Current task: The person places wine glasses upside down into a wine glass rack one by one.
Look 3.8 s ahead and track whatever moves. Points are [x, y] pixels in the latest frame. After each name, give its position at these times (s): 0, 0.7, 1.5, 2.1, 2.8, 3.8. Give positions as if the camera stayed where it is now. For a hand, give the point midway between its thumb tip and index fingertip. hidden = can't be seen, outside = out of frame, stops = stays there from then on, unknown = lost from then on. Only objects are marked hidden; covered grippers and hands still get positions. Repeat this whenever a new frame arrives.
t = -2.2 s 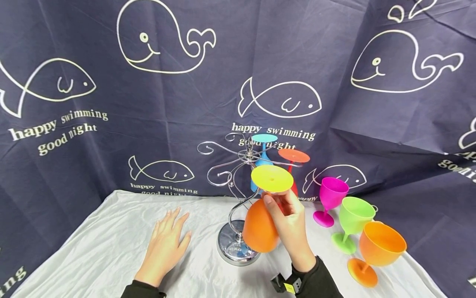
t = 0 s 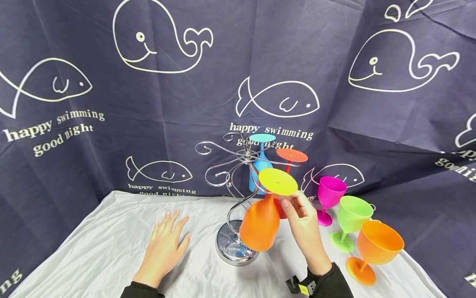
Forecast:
right hand: [279, 200] [301, 203] [320, 213] [349, 223] [359, 234] [359, 240]

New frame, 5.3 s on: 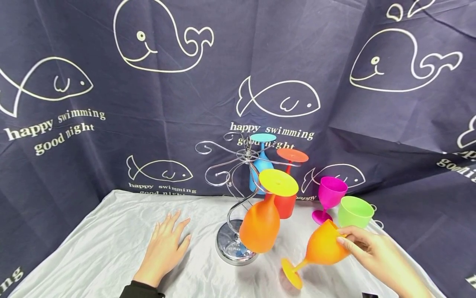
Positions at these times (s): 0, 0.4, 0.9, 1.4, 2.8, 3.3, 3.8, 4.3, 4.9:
orange plastic wine glass: [320, 252] [298, 253] [281, 258] [260, 264] [232, 266] [233, 265] [236, 262] [237, 262] [235, 258]
right hand: [337, 243] [322, 242] [303, 245] [283, 249] [255, 260] [252, 259] [253, 261] [252, 262] [251, 266]

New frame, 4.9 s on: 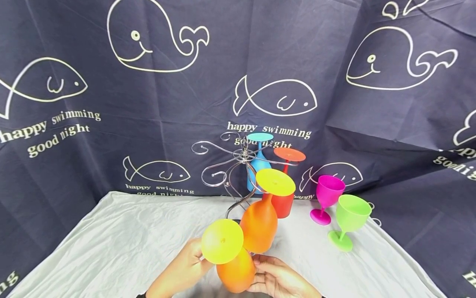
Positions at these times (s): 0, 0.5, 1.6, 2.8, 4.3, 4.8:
orange plastic wine glass: [231, 259] [230, 259] [220, 251] [217, 249] [212, 246] [211, 244]
left hand: [223, 258] [221, 255] [213, 245] [210, 244] [206, 241] [204, 240]
right hand: [249, 266] [249, 268] [260, 251] [280, 236] [285, 235] [285, 236]

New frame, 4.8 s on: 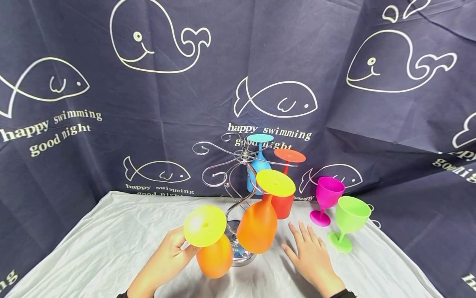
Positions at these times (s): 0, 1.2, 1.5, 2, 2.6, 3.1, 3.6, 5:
orange plastic wine glass: [210, 244] [184, 224] [179, 216] [179, 197] [192, 170] [204, 166] [221, 164] [231, 163]
left hand: [204, 240] [175, 212] [168, 206] [170, 184] [183, 154] [197, 152] [219, 149] [229, 146]

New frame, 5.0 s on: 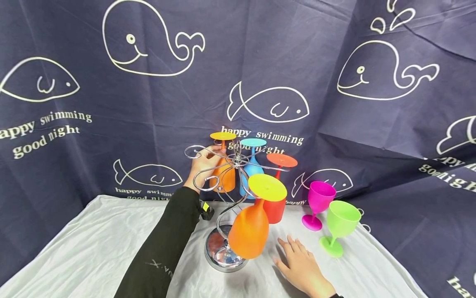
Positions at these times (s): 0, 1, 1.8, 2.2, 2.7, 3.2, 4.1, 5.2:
left hand: [222, 150] [217, 156] [202, 165] [187, 188] [179, 209] [179, 230] [178, 238] [179, 240]

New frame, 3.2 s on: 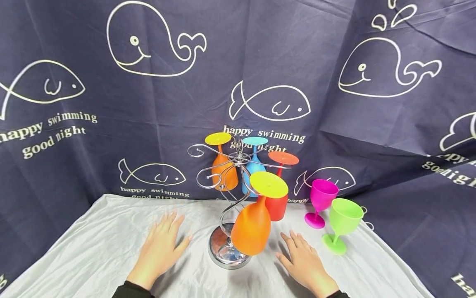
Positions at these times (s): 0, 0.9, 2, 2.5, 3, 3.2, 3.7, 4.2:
left hand: [182, 228] [181, 236] stops
right hand: [277, 247] [277, 247] [304, 224] [332, 214] [336, 218] [338, 218] [343, 223] [344, 225]

